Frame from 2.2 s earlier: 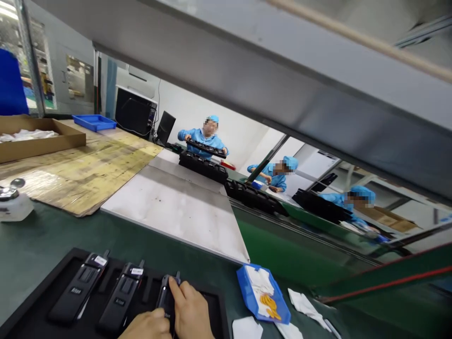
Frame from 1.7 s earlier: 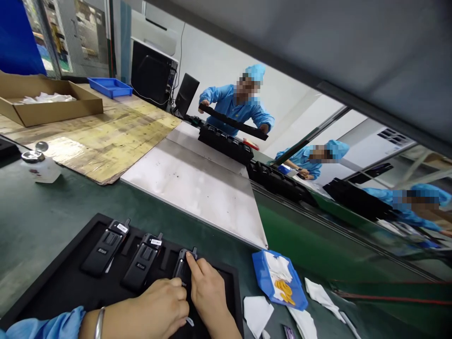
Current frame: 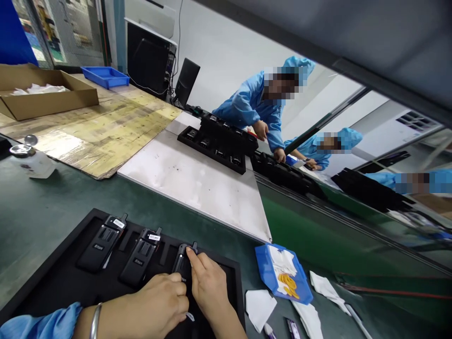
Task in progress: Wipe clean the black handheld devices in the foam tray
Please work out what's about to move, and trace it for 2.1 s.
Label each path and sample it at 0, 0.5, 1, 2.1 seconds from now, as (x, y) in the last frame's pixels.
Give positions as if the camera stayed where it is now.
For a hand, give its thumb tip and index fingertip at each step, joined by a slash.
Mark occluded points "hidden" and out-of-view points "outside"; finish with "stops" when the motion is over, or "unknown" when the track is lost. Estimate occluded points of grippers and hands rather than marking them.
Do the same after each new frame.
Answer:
left hand: (183, 315)/(179, 315) (185, 303)/(173, 299) (184, 317)/(177, 310) (183, 314)/(178, 314)
right hand: (198, 263)/(187, 249) (199, 264)/(187, 249) (197, 264)/(187, 249) (194, 254)/(187, 255)

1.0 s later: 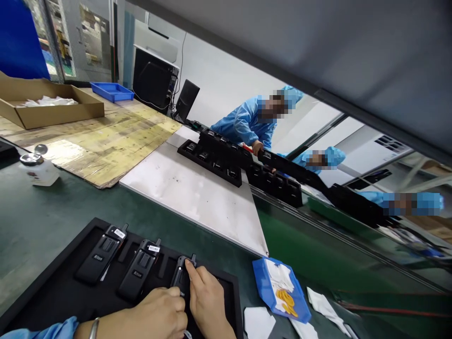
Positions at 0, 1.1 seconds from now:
right hand: (196, 278)/(186, 262) (194, 266)/(187, 268)

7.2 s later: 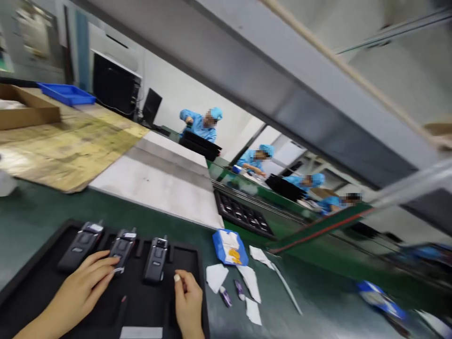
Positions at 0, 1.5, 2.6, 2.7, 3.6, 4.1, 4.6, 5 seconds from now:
right hand: (178, 279)/(173, 277) (133, 238)/(130, 237) (129, 245)/(124, 236) stops

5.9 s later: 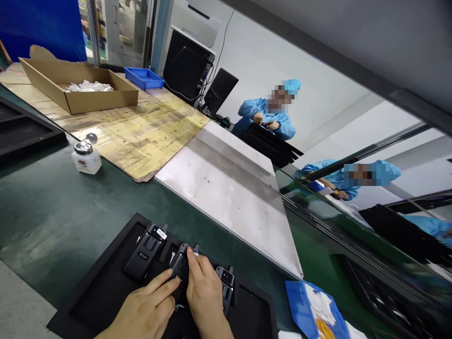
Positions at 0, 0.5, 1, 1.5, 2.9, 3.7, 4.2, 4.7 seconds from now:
right hand: (194, 265)/(187, 248) (196, 265)/(186, 249) (196, 267)/(187, 250) (196, 266)/(187, 248) (207, 254)/(202, 253) (199, 263)/(190, 250) stops

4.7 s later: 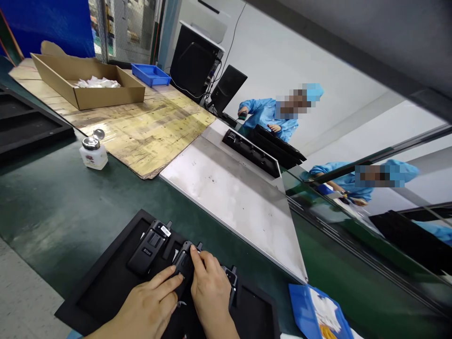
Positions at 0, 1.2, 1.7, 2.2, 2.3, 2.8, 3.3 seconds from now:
small white sticker label: (197, 252) (197, 252) (194, 250) (193, 251) (193, 251) (195, 254) (236, 283)
right hand: (202, 263)/(191, 247) (202, 263)/(191, 249) (200, 248)/(194, 248) (199, 250)/(192, 249) (199, 250)/(193, 251) (200, 252)/(195, 246) (238, 283)/(236, 289)

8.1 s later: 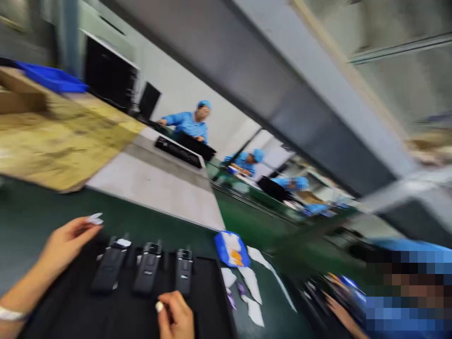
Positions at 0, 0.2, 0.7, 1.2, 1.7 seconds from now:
small white sticker label: (95, 218) (92, 219) (106, 218) stops
left hand: (109, 220)/(106, 219) (97, 232)/(95, 223) (108, 254)/(107, 217) stops
right hand: (160, 308)/(156, 304) (151, 296)/(146, 293) (119, 258)/(115, 247) stops

